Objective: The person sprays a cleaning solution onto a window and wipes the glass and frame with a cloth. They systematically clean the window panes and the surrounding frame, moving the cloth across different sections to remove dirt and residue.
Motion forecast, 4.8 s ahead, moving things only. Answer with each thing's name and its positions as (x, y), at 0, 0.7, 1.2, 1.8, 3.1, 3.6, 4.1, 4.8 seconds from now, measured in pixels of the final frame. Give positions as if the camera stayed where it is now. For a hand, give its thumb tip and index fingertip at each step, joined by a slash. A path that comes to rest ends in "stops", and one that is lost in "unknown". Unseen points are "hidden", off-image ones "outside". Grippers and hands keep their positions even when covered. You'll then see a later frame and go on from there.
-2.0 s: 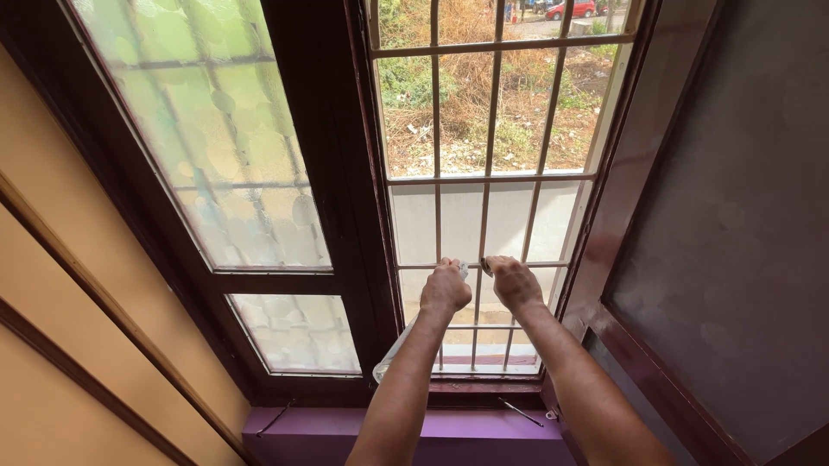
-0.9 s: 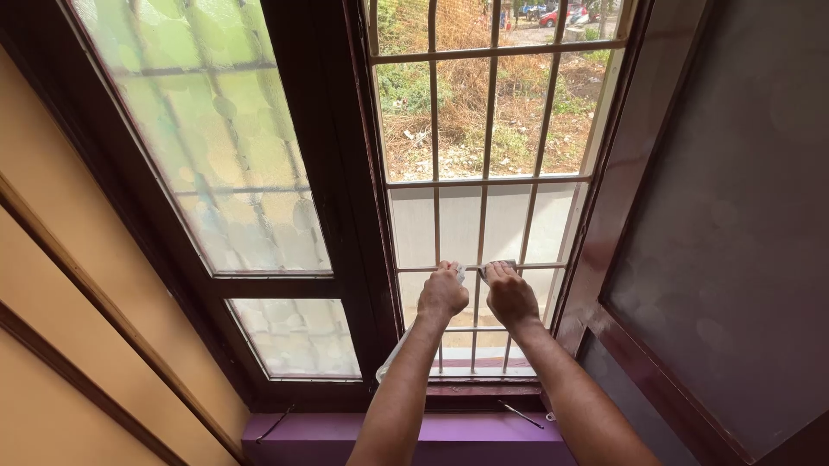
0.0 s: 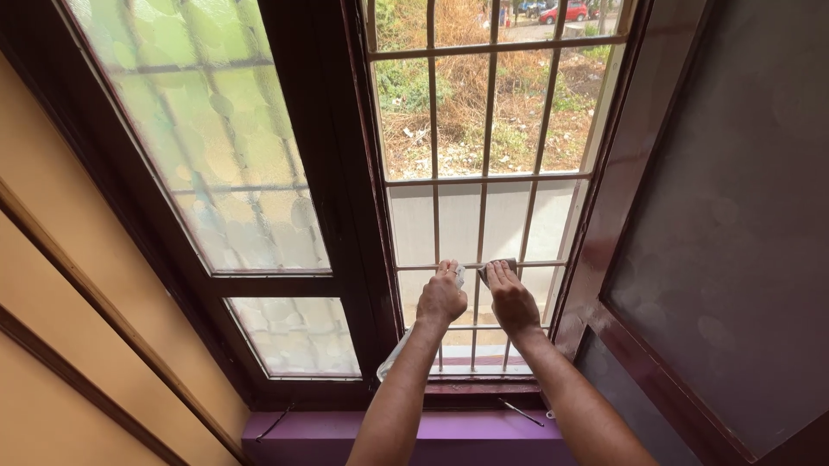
clear plastic spray bottle: (396, 355) (442, 391) (469, 324) (469, 322) (413, 400) (387, 384) (394, 385) (456, 376)
small folded cleaning cloth: (497, 267) (499, 327) (478, 316) (484, 313) (441, 328) (405, 288) (429, 323) (525, 312)
left hand: (451, 292)/(449, 261) (464, 329)/(463, 325) (466, 332)/(467, 322) (467, 328)/(468, 313) (426, 343)/(419, 329) (402, 314)/(402, 314) (412, 317)/(409, 318) (479, 331)/(474, 324)
right hand: (499, 277)/(492, 265) (505, 319)/(503, 314) (487, 319)/(476, 313) (490, 317)/(481, 305) (448, 334)/(438, 321) (408, 298)/(405, 282) (441, 321)/(432, 322) (531, 312)/(528, 313)

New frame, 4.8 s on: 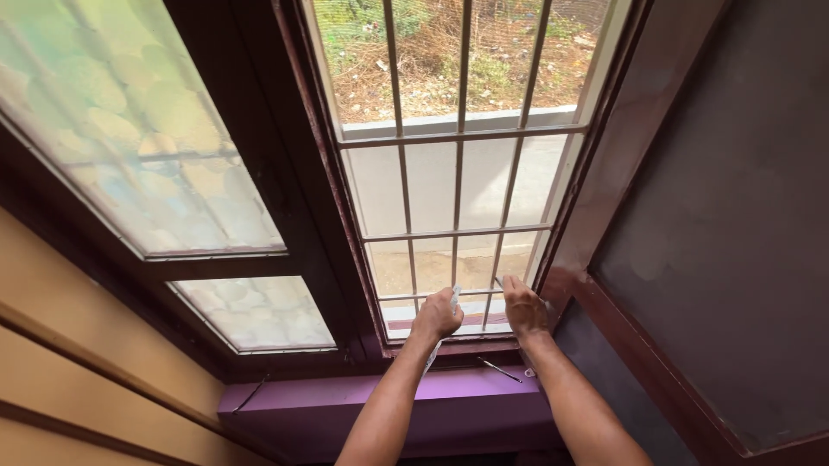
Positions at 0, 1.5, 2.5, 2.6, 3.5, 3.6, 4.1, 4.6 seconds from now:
clear plastic spray bottle: (433, 353) (409, 352) (383, 370) stops
small folded cleaning cloth: (504, 283) (503, 294) (468, 296) (477, 294) (469, 287) (470, 287) stops
left hand: (456, 306)/(451, 298) (472, 304)/(471, 302) (433, 317)/(432, 291) (432, 315)/(433, 290) (435, 311)/(434, 303) (435, 311)/(435, 298) (434, 312)/(434, 291) (433, 311)/(434, 305)
right hand: (511, 284)/(507, 284) (501, 299)/(494, 286) (476, 301)/(468, 292) (483, 296)/(473, 292) (475, 292)/(462, 284) stops

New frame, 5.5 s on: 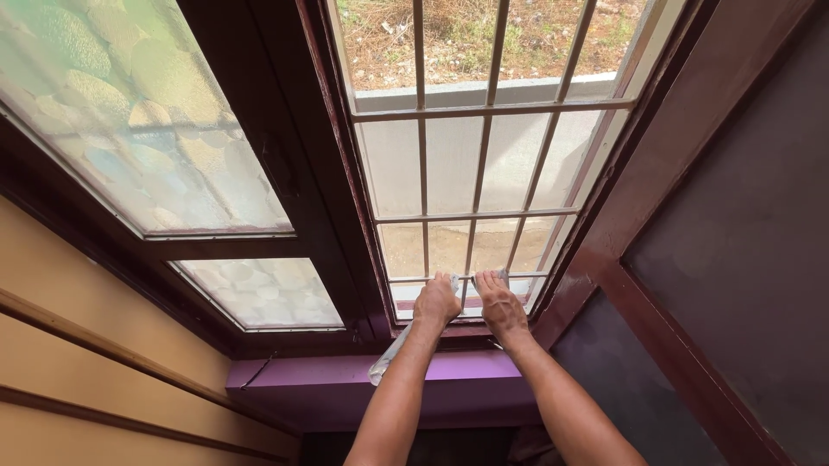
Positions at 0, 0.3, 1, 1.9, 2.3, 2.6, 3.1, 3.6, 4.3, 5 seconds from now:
clear plastic spray bottle: (390, 356) (389, 356) (389, 361) (448, 352) (460, 366) (458, 365) (451, 364) (446, 359) stops
small folded cleaning cloth: (490, 277) (490, 277) (490, 280) (477, 292) (478, 308) (481, 307) (462, 293) (403, 252) (362, 174) (355, 172)
left hand: (448, 297)/(444, 278) (448, 297)/(444, 277) (445, 302)/(445, 281) (468, 309)/(458, 308) (485, 327)/(465, 313) (485, 332)/(464, 313) (470, 331)/(445, 308) (396, 276)/(392, 267) (353, 183)/(333, 139) (344, 180)/(332, 142)
right hand: (494, 286)/(481, 271) (494, 287)/(481, 272) (491, 285)/(479, 271) (492, 299)/(479, 284) (486, 305)/(474, 296) (490, 305)/(478, 294) (469, 292)/(459, 281) (401, 250)/(401, 243) (365, 187)/(367, 163) (360, 184)/(363, 150)

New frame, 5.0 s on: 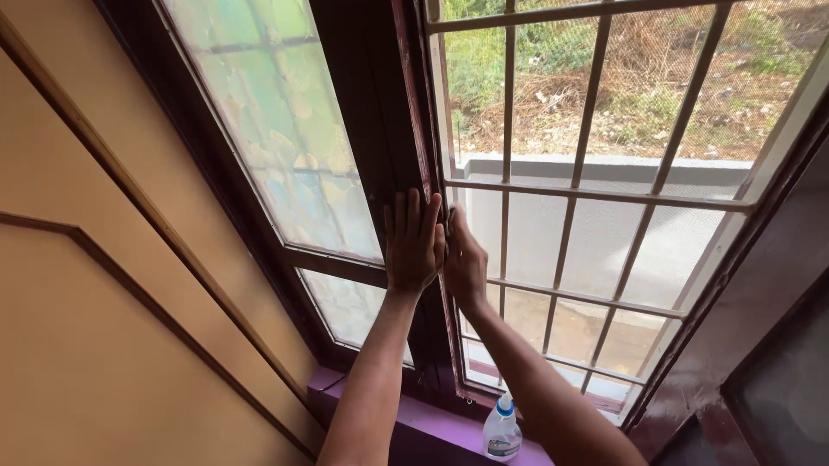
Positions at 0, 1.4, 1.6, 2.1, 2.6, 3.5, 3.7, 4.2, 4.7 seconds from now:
small folded cleaning cloth: (449, 221) (437, 240) (434, 236) (402, 272) (416, 322) (447, 384) (445, 390) (437, 358) (420, 285)
wood-framed frosted glass window sash: (285, 136) (285, 136) (291, 140) (292, 156) (300, 153) (336, 194) (334, 200) (319, 168) (306, 153)
left hand: (437, 226)/(435, 195) (399, 240)/(375, 207) (394, 229)/(366, 202) (371, 252)/(358, 240) (397, 314)/(377, 301) (430, 399)/(424, 394) (432, 399)/(427, 396) (425, 375)/(422, 370) (403, 308)/(405, 300)
right hand: (451, 231)/(460, 205) (437, 261)/(434, 231) (434, 254)/(431, 226) (406, 274)/(402, 255) (413, 322)/(415, 307) (450, 382)/(449, 375) (446, 387)/(448, 382) (440, 355)/(440, 346) (420, 287)/(420, 277)

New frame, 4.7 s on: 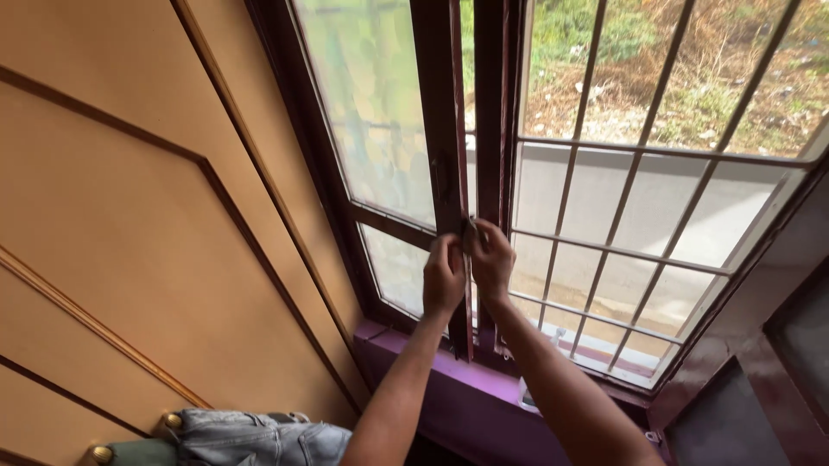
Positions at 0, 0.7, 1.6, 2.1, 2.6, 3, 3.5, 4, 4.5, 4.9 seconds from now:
small folded cleaning cloth: (471, 230) (458, 66) outside outside outside outside (434, 114) (432, 160) (466, 159) (462, 197)
wood-framed frosted glass window sash: (376, 101) (355, 76) (335, 34) outside (342, 5) (356, 24) (367, 40) (363, 67) (367, 75) (371, 85)
left hand: (456, 247)/(458, 240) (443, 121)/(435, 94) outside outside outside (424, 54)/(413, 31) (418, 138)/(427, 133) (415, 176)/(420, 168) (423, 183)/(427, 175) (439, 198)/(432, 188)
right hand: (472, 232)/(473, 223) (455, 71)/(453, 48) outside outside outside (432, 2)/outside (438, 138)/(429, 113) (434, 161)/(431, 150) (470, 154)/(472, 146) (457, 198)/(457, 189)

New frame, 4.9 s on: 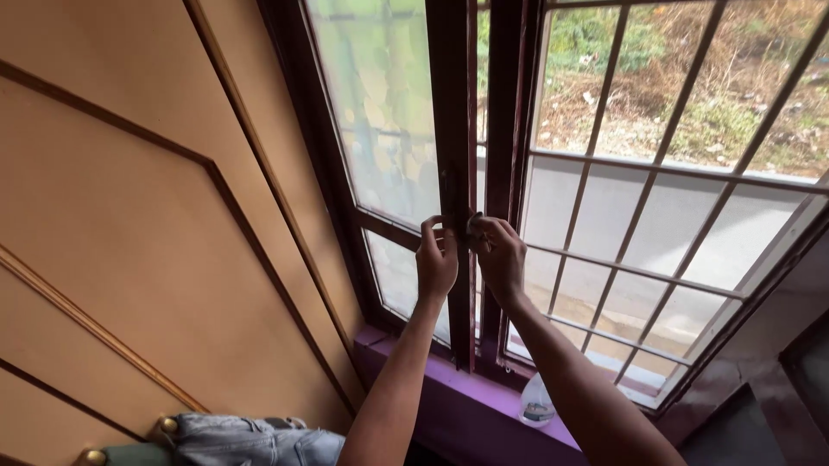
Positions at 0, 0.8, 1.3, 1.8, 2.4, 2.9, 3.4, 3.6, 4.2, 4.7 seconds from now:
small folded cleaning cloth: (477, 230) (485, 328) (488, 351) (491, 338) (485, 248) (479, 213) (458, 200) (455, 216) (472, 205) (469, 229)
wood-framed frosted glass window sash: (382, 106) (396, 159) (405, 185) (400, 166) (392, 115) (388, 114) (381, 113) (381, 111) stops
left hand: (451, 229)/(444, 217) (467, 342)/(460, 336) (471, 353)/(464, 349) (470, 350)/(463, 343) (469, 281)/(462, 269) (458, 243)/(451, 226) (450, 232)/(439, 211) (445, 232)/(433, 210) (441, 231)/(430, 209) (445, 242)/(433, 222)
right hand: (472, 231)/(472, 221) (484, 329)/(487, 321) (484, 353)/(487, 350) (489, 339)/(491, 334) (487, 252)/(484, 242) (484, 215)/(482, 203) (464, 207)/(460, 187) (453, 221)/(452, 204) (472, 214)/(454, 197) (479, 236)/(458, 222)

